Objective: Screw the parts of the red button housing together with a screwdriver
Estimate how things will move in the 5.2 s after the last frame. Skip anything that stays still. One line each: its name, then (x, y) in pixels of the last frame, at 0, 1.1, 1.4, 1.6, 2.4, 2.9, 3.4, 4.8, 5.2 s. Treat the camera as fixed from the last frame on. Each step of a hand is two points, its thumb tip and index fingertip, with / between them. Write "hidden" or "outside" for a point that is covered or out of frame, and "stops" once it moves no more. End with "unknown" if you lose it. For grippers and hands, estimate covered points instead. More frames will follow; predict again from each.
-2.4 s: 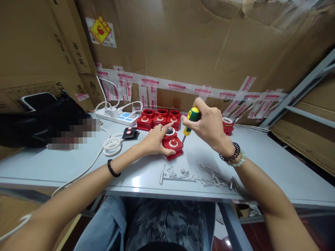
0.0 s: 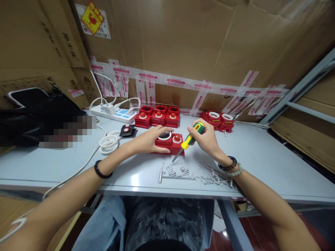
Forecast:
green and yellow screwdriver: (188, 140) (207, 128) (206, 127) (206, 126) (205, 128) (200, 126) (188, 123) stops
right hand: (187, 128)/(193, 128) (211, 112)/(215, 114) (209, 112)/(214, 114) (210, 112)/(215, 115) (207, 114)/(212, 116) (197, 116)/(204, 117) (181, 106)/(181, 114) (182, 112)/(181, 106) (184, 117)/(177, 107)

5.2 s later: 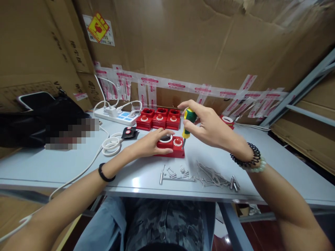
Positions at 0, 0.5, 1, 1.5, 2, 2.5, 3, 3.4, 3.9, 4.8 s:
right hand: (183, 120)/(177, 110) (183, 120)/(181, 112) (182, 117)/(187, 118) (182, 115)/(190, 116) (185, 112)/(195, 118) (187, 123)/(184, 118) (178, 122)/(171, 114) (186, 121)/(187, 115) (185, 119)/(179, 108) (185, 116)/(186, 115)

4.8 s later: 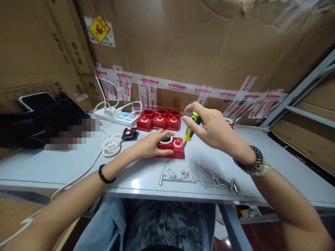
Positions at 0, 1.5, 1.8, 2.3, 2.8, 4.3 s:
green and yellow screwdriver: (191, 128) (187, 127) (194, 127) (221, 121) (227, 127) (234, 141)
red button housing with white ring: (170, 146) (170, 146) (170, 146) (169, 140) (165, 142) (163, 143)
left hand: (172, 152)/(176, 136) (172, 152)/(176, 135) (171, 155)/(175, 136) (170, 148)/(170, 127) (170, 151)/(169, 130) (164, 147)/(170, 130)
right hand: (185, 118)/(186, 116) (179, 116)/(191, 121) (188, 116)/(204, 122) (230, 101)/(237, 113) (229, 109)/(239, 119) (224, 148)/(232, 149)

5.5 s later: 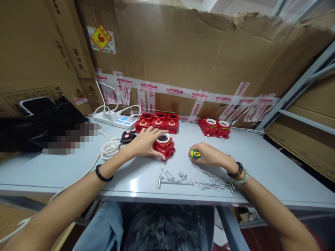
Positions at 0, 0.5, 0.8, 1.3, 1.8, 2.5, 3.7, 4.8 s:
green and yellow screwdriver: (195, 154) (192, 150) (189, 151) (195, 146) (198, 142) (211, 133) (211, 138) (206, 135)
red button housing with white ring: (164, 145) (164, 146) (167, 138) (169, 139) (168, 138) (166, 134) (164, 132) (163, 133)
left hand: (167, 159)/(168, 133) (163, 157)/(170, 135) (169, 154)/(167, 129) (171, 154)/(165, 127) (172, 153)/(164, 126) (170, 148)/(161, 125) (169, 145)/(159, 125) (168, 148)/(159, 124)
right hand: (194, 159)/(192, 159) (185, 156)/(184, 156) (179, 158)/(178, 157) (182, 156)/(184, 155) (184, 149)/(186, 146) (217, 124)/(217, 129) (215, 130)/(216, 135) (217, 130)/(220, 126)

